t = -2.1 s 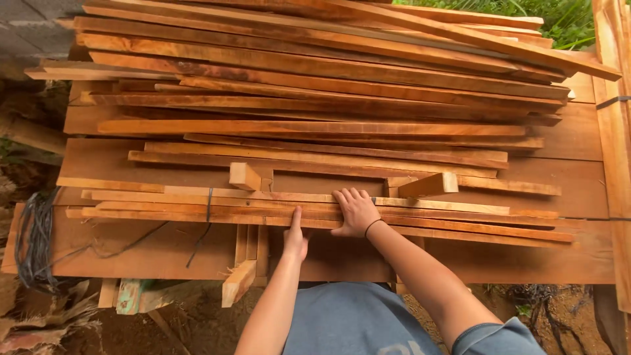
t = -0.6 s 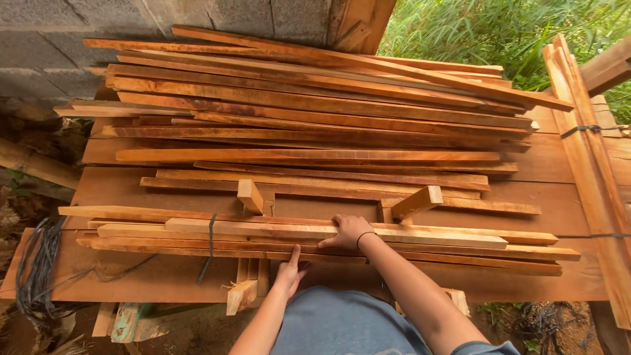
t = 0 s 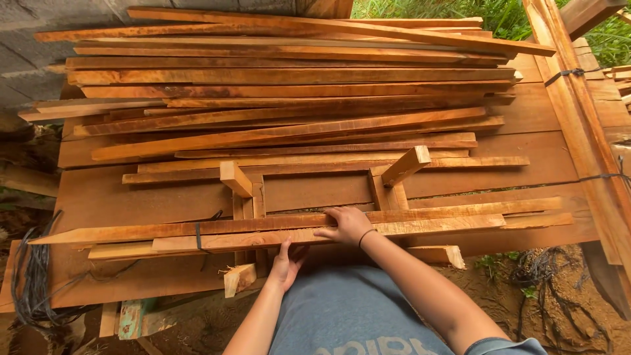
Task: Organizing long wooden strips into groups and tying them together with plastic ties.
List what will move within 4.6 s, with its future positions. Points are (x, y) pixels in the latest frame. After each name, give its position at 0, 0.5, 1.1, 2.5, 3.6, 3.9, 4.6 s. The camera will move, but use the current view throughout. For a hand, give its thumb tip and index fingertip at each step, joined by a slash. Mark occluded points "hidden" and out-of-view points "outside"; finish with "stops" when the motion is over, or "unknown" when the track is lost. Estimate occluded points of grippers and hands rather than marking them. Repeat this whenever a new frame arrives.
tied bundle of wooden strips: (306, 231) (311, 232) (311, 230) (303, 213) (312, 212) (323, 212) (459, 241)
left hand: (288, 240)/(299, 237) (291, 243)/(305, 240) (290, 242)/(299, 237) (241, 227)/(261, 224) (228, 219)/(248, 209) (238, 207)/(267, 190) (418, 249)/(416, 219)
right hand: (316, 233)/(327, 211) (319, 236)/(327, 221) (324, 243)/(333, 224) (348, 201)/(356, 190) (347, 202)/(364, 205) (374, 211)/(392, 209) (567, 279)/(558, 270)

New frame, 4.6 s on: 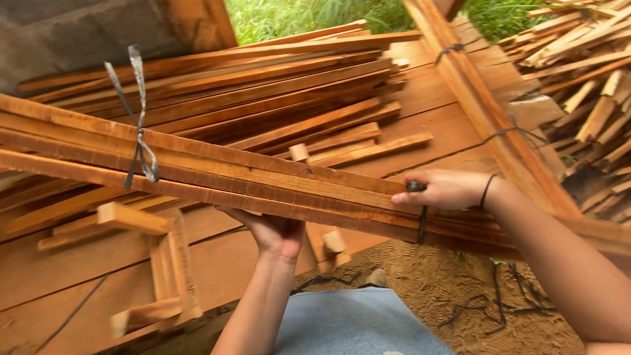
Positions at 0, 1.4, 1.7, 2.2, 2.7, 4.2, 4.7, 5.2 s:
tied bundle of wooden strips: (291, 192) (439, 141) (440, 140) (453, 131) (420, 146) (420, 145) (422, 142) (426, 146)
left hand: (217, 204)/(265, 185) (433, 101)/(418, 125) (427, 101)/(413, 126) (450, 92)/(422, 104) (414, 127)/(390, 121) (419, 134)/(391, 119) (415, 122)/(396, 114) (413, 126)/(399, 117)
right hand: (399, 200)/(410, 197) (471, 188)/(463, 207) (477, 180)/(464, 199) (484, 172)/(490, 173) (437, 210)/(463, 193) (458, 214)/(472, 207) (431, 219)/(455, 197) (441, 218)/(457, 198)

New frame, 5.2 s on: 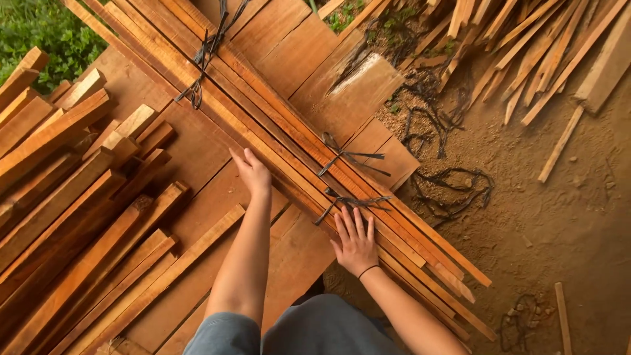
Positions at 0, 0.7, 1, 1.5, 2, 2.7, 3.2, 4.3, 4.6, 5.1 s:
tied bundle of wooden strips: (276, 166) (318, 172) (215, 166) stops
long orange wooden strip: (71, 284) (71, 284) (71, 284) (71, 284) (71, 284) (71, 284) (71, 284) (42, 327) outside outside
left hand: (249, 151)/(229, 148) (221, 198)/(202, 191) (166, 263)/(146, 253) outside outside outside outside outside outside outside
right hand: (331, 240)/(334, 214) (346, 236)/(355, 203) (303, 285)/(305, 251) outside (120, 324)/(108, 315) (104, 343)/(109, 326) (78, 350)/(90, 316) (63, 310)/(46, 294) outside outside

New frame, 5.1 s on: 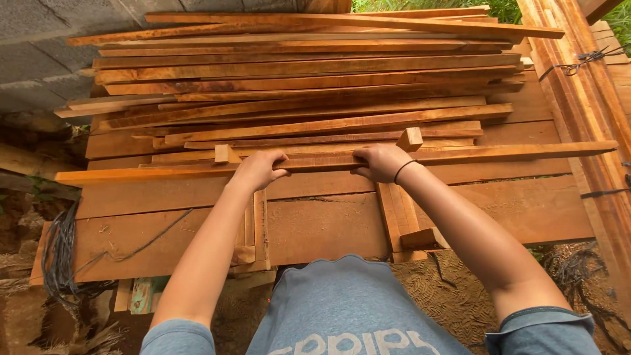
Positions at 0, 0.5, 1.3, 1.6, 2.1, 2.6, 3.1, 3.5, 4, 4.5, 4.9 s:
long orange wooden strip: (330, 162) (321, 182) (327, 193) (324, 198) (323, 205) (327, 219) (328, 232) (328, 241) stops
left hand: (283, 174)/(285, 162) (296, 187)/(299, 181) (308, 190)/(303, 187) (307, 203)/(300, 193) (309, 202)/(303, 200) (308, 227)/(299, 216) (308, 234)/(299, 225) (306, 249)/(300, 235) (311, 239)/(301, 242) stops
right hand: (357, 174)/(357, 159) (354, 188)/(351, 177) (337, 186)/(343, 188) (339, 198)/(345, 189) (336, 202)/(345, 201) (338, 226)/(349, 215) (336, 237)/(345, 229) (342, 250)/(350, 238) (339, 242)/(349, 243) stops

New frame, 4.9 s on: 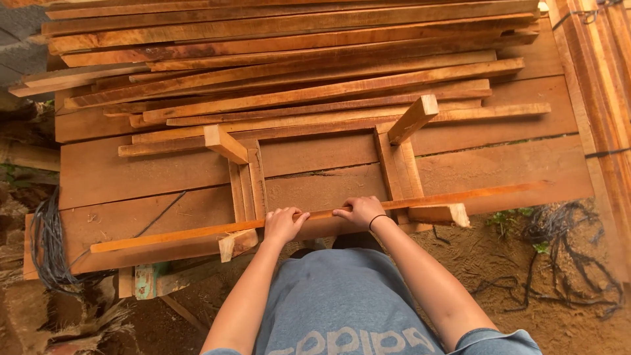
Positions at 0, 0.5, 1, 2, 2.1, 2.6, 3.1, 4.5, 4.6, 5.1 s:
short pale wooden strip: hidden hidden hidden hidden hidden hidden hidden (308, 111) (303, 114) (342, 118)
thick golden-brown wooden strip: (294, 21) (294, 21) (294, 21) (294, 21) (296, 25) (307, 30) (312, 38) (315, 104) stops
left hand: (305, 215)/(299, 215) (306, 222)/(296, 213) (307, 218)/(300, 217) (300, 48)/(286, 34) (298, 39)/(283, 22) (298, 54)/(285, 30) (295, 66)/(282, 40) (284, 118)/(283, 110) (286, 122)/(285, 112) (304, 134)/(303, 118)
right hand: (335, 212)/(344, 210) (335, 221)/(356, 224) (335, 216)/(356, 216) (335, 44)/(348, 24) (336, 41)/(347, 14) (337, 50)/(347, 18) (334, 52)/(344, 26) (344, 112)/(345, 101) (346, 118)/(347, 108) (373, 126)/(384, 114)

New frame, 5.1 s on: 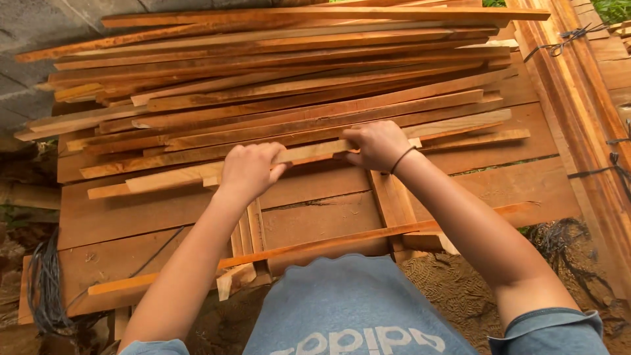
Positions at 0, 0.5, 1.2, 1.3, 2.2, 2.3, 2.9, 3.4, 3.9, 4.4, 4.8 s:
short pale wooden strip: (317, 151) (315, 180) (314, 200) (312, 199) (314, 203) (314, 205) (312, 220) (313, 231) (313, 235) (310, 234) (314, 238)
left hand: (282, 167)/(280, 152) (299, 192)/(297, 180) (301, 209)/(297, 200) (304, 206)/(297, 199) (307, 210)/(298, 203) (308, 211)/(299, 207) (302, 228)/(295, 215) (298, 230)/(297, 227) (297, 241)/(295, 231) (299, 240)/(299, 230) (295, 235)/(290, 241)
right hand: (348, 156)/(357, 145) (324, 187)/(326, 177) (322, 202)/(333, 197) (323, 190)/(334, 193) (328, 206)/(337, 192) (331, 204)/(337, 197) (335, 225)/(339, 211) (337, 227)/(340, 222) (338, 235)/(341, 223) (338, 235)/(341, 223) (336, 230)/(348, 236)

